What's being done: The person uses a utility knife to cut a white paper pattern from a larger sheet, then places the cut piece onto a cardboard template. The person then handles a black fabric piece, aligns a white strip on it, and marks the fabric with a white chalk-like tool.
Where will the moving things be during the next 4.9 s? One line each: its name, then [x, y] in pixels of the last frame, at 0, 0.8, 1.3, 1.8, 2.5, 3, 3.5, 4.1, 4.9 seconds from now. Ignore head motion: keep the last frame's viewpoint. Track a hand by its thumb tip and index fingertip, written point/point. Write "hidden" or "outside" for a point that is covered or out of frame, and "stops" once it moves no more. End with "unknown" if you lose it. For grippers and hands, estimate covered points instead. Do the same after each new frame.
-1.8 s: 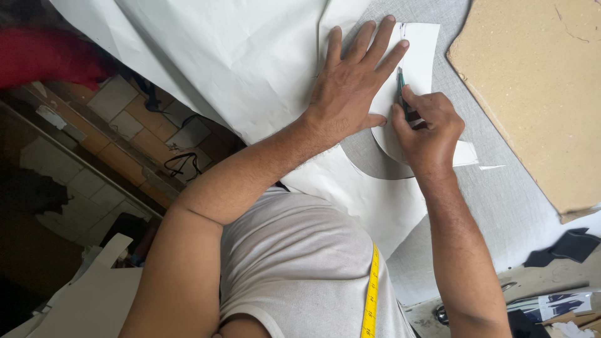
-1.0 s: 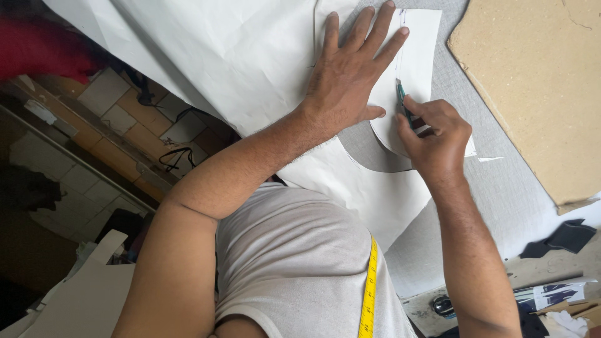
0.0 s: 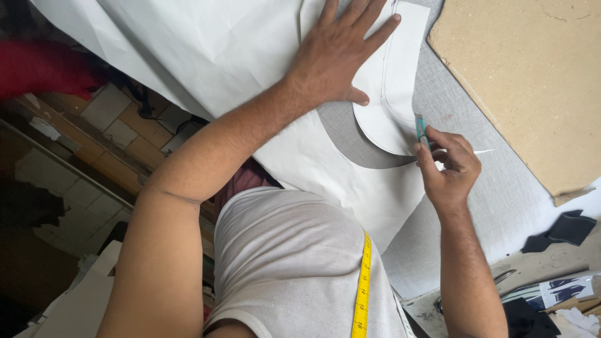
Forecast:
teal utility knife: [422, 133] [386, 96] [383, 95] [379, 100] [383, 119] [383, 117] [387, 118] [397, 131] [403, 137]
pointed white paper collar piece: [401, 70] [408, 70] [384, 81] stops
wide curved white paper strip: [374, 111] [368, 95] [353, 111] stops
left hand: [359, 99]/[397, 16] [358, 112]/[390, 55] [357, 114]/[392, 53] [357, 111]/[391, 54] [355, 111]/[390, 54] [354, 113]/[389, 54] [349, 110]/[387, 53] [350, 109]/[386, 54] [347, 110]/[383, 56]
right hand: [418, 143]/[427, 131] [382, 113]/[392, 95] [379, 110]/[386, 97] [374, 117]/[380, 104] [381, 129]/[384, 119] [386, 131]/[386, 120] [398, 134]/[396, 122] [399, 141]/[399, 133] [411, 151]/[408, 141]

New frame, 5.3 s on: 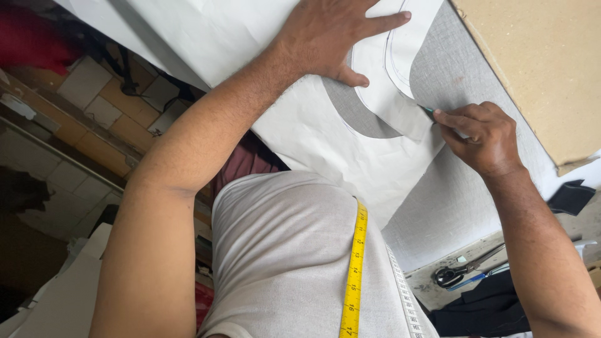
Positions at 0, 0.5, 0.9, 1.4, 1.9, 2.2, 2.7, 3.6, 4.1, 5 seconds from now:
teal utility knife: [431, 112] [441, 151] [422, 172] [429, 158] [421, 72] [422, 82] [414, 76] [448, 109] [491, 193] [483, 255]
pointed white paper collar piece: [407, 45] [453, 28] [471, 24] [454, 24] [442, 15] [445, 13] [457, 37] [449, 80] [421, 56] [411, 55]
wide curved white paper strip: [377, 83] [423, 75] [431, 73] [416, 82] [404, 83] [408, 78] [431, 50] [511, 37] [513, 182] [471, 242]
left hand: [362, 83]/[405, 14] [364, 89]/[407, 23] [368, 93]/[408, 24] [365, 102]/[401, 38] [368, 88]/[391, 38] [368, 82]/[394, 35] [369, 73]/[393, 24] [425, 53]/outside [390, 56]/[415, 26] [386, 60]/[411, 32]
right hand: [441, 123]/[438, 115] [432, 159]/[444, 146] [408, 163]/[414, 157] [415, 149]/[421, 142] [408, 82]/[418, 67] [395, 78]/[436, 63] [400, 80]/[428, 62] [436, 86]/[462, 67] [486, 184]/[492, 182] [475, 240]/[478, 244]

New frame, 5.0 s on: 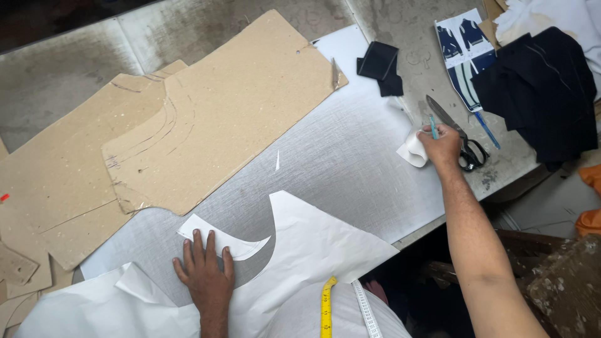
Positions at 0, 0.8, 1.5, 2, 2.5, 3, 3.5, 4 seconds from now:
teal utility knife: [434, 128] [445, 134] [473, 145] [478, 134] [439, 170] [376, 183] [324, 173] [394, 161]
pointed white paper collar piece: [222, 241] [314, 181] [355, 175] [349, 174] [343, 173] [343, 173] [329, 175] [331, 160]
wide curved white paper strip: [412, 147] [423, 128] [424, 145] [470, 150] [439, 149] stops
black-handled tailor's scissors: [462, 136] [462, 136] [455, 134] [455, 125] [458, 134] stops
left hand: [227, 252]/[212, 235] [323, 191]/[309, 167] [356, 185]/[351, 158] [349, 188]/[340, 166] [343, 187]/[336, 172] [314, 165]/[311, 157] [302, 169]/[299, 164] [355, 204]/[332, 187]
right hand: [416, 136]/[421, 132] [433, 141]/[438, 134] [460, 146]/[468, 136] [470, 138]/[476, 129] [424, 168]/[424, 163] [376, 183]/[370, 171] [326, 178]/[320, 166] [384, 165]/[385, 153]

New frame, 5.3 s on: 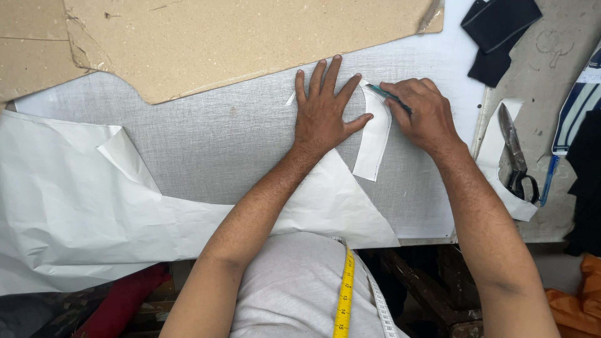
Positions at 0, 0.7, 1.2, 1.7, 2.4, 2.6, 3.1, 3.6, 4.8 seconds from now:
teal utility knife: [385, 94] [374, 91] [370, 94] [371, 98] [386, 111] [390, 116] [393, 118] [397, 129] [393, 143]
left hand: [371, 119]/[356, 77] [369, 120]/[355, 80] [369, 121]/[354, 82] [367, 123]/[353, 83] [368, 123]/[354, 84] [367, 123]/[356, 82] [372, 131]/[372, 95] [371, 133]/[377, 99] [376, 142]/[387, 109]
right hand: [387, 103]/[384, 88] [380, 102]/[374, 92] [378, 100]/[372, 93] [381, 106]/[379, 100] [391, 120]/[388, 109] [392, 123]/[389, 110] [393, 123]/[391, 110] [394, 130]/[393, 116] [387, 147]/[392, 133]

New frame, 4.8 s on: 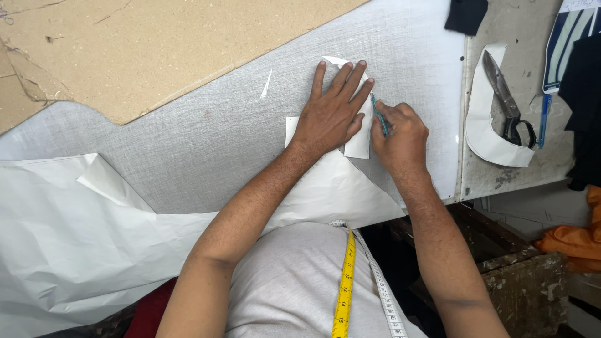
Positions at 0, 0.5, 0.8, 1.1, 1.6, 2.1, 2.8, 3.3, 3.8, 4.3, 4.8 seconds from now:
teal utility knife: [380, 116] [379, 123] [379, 134] [377, 146] [375, 160] [372, 171] [397, 172] [398, 93] [462, 122] [514, 132] [539, 127]
pointed white paper collar piece: [363, 111] [363, 111] [363, 111] [363, 111] [363, 111] [363, 111] [363, 111] [363, 111] [370, 96] [444, 92] [428, 90]
thin white paper trimming: hidden hidden hidden hidden hidden [377, 102] [377, 102] [390, 101] [481, 128] outside outside
left hand: [363, 117]/[369, 80] [366, 116]/[373, 79] [368, 118]/[375, 80] [368, 120]/[374, 81] [370, 125]/[372, 80] [369, 124]/[372, 79] [368, 125]/[373, 70] [370, 122]/[373, 59] [370, 105]/[359, 62] [431, 114]/[443, 105] [476, 121]/[490, 95]
right hand: [375, 122]/[378, 105] [374, 125]/[380, 110] [374, 136]/[381, 121] [372, 149]/[380, 134] [370, 161]/[378, 147] [369, 173]/[376, 159] [388, 179]/[396, 162] [382, 95]/[383, 97] [443, 123]/[442, 125] [497, 131]/[494, 135] [523, 130]/[538, 121]

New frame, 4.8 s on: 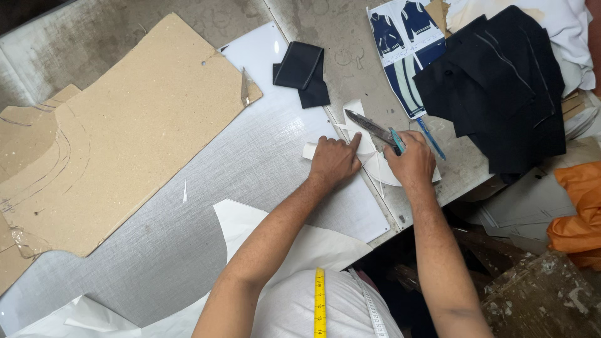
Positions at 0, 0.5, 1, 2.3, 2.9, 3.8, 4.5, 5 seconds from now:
teal utility knife: [397, 142] [392, 143] [406, 133] [391, 158] [399, 159] stops
pointed white paper collar piece: [311, 150] [310, 149] [309, 149] [344, 136] [361, 140] [351, 140] [354, 133] [354, 133]
wide curved white paper strip: [369, 158] [369, 158] [369, 158] [369, 158] [369, 158] [369, 158] [369, 158] [395, 186]
black-handled tailor's scissors: [379, 132] [375, 134] [390, 117] [371, 154] [367, 170] [369, 158] [367, 151] [368, 150]
left hand: [354, 157]/[355, 135] [350, 154]/[357, 127] [350, 153]/[353, 131] [340, 136]/[338, 125] [356, 141]/[349, 128] [344, 143]/[345, 139] [373, 206]/[363, 183] [366, 194]/[362, 169]
right hand: [388, 149]/[394, 138] [390, 148]/[390, 134] [397, 138]/[402, 125] [379, 159]/[383, 149] [396, 159]/[393, 150] [380, 168]/[380, 159] [382, 168]/[380, 160] [386, 172]/[383, 156]

